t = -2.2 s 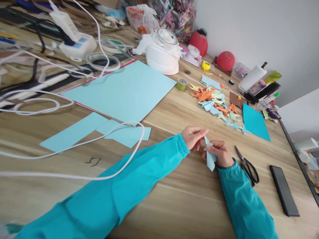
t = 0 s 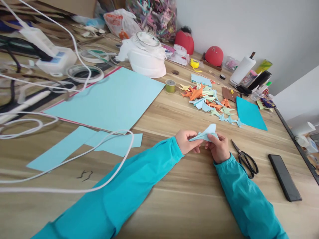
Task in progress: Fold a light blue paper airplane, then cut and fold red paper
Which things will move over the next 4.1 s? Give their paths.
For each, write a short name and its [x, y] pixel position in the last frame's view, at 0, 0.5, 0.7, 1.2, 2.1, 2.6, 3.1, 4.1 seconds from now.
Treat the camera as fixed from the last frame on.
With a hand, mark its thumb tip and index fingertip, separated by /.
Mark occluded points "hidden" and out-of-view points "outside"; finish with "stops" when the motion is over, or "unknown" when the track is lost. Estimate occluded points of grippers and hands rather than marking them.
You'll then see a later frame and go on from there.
light blue paper airplane: [207, 134] [208, 135] [208, 135] [209, 136] [209, 135] [209, 136] [210, 135] [199, 145]
left hand: [208, 141]/[201, 144] [209, 143]/[202, 143] [209, 142]/[201, 145] [208, 144]/[203, 147] [209, 146]/[203, 147] [208, 144]/[201, 146] [208, 143]/[201, 145] [200, 131]/[194, 137]
right hand: [208, 135]/[208, 138] [206, 137]/[206, 140] [203, 140]/[204, 142] [202, 141]/[203, 144] [204, 138]/[204, 143] [214, 130]/[206, 140] [206, 136]/[204, 143] [204, 143]/[201, 139]

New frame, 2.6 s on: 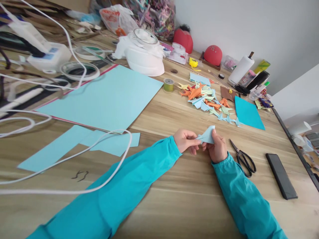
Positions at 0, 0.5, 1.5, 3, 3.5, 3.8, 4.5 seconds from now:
light blue paper airplane: [207, 135] [209, 134] [197, 144] [193, 135] [192, 135] [194, 136] [197, 140]
left hand: [206, 143]/[199, 145] [206, 143]/[200, 145] [198, 131]/[193, 136] [204, 142]/[200, 141] [205, 140]/[202, 138] [205, 141]/[204, 137] [200, 140]/[205, 139]
right hand: [213, 130]/[204, 140] [204, 136]/[203, 142] [202, 142]/[199, 139] [200, 140]/[200, 140] [202, 140]/[204, 138] [204, 140]/[206, 139] [208, 138]/[209, 136]

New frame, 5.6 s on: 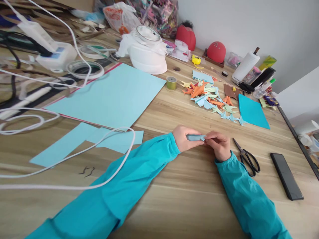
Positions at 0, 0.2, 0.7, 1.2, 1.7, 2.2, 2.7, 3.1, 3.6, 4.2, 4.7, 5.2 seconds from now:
light blue paper airplane: [196, 137] [197, 138] [196, 136] [197, 138] [197, 139] [200, 139] [202, 138] [199, 138] [201, 138] [205, 139] [203, 137] [192, 145]

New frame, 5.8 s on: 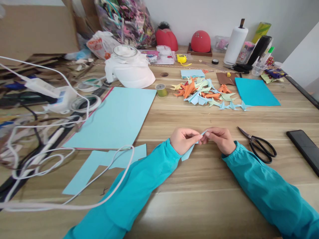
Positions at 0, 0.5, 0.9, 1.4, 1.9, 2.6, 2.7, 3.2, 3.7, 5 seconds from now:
light blue paper airplane: [191, 148] [191, 148] [191, 148] [191, 149] [199, 135] [198, 139] stops
left hand: [204, 137]/[203, 143] [204, 136]/[202, 142] [204, 136]/[202, 142] [204, 136]/[203, 141] [197, 136]/[194, 141] [195, 139]/[189, 144] [196, 139]/[189, 144] [196, 137]/[191, 141] [194, 139]/[191, 143] [195, 140]/[192, 144]
right hand: [205, 134]/[201, 138] [206, 134]/[203, 136] [206, 134]/[203, 138] [203, 136]/[203, 137] [203, 136]/[199, 131] [203, 139]/[198, 138] [203, 139]/[198, 138] [201, 138]/[199, 136] [203, 137]/[200, 139] [201, 140]/[197, 141]

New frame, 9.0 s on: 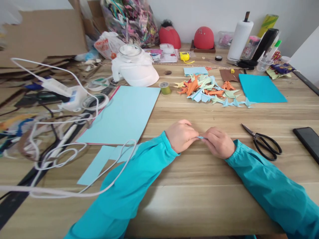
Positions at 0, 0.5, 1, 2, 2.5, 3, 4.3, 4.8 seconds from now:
left hand: [199, 137]/[196, 139] [202, 139]/[200, 141] [204, 143]/[201, 143] [201, 140]/[205, 127] [203, 140]/[203, 137] [202, 140]/[202, 137] [201, 135]/[202, 130] [203, 134]/[201, 134]
right hand: [202, 140]/[201, 140] [203, 140]/[202, 142] [204, 142]/[202, 144] [205, 136]/[207, 143] [203, 139]/[205, 143] stops

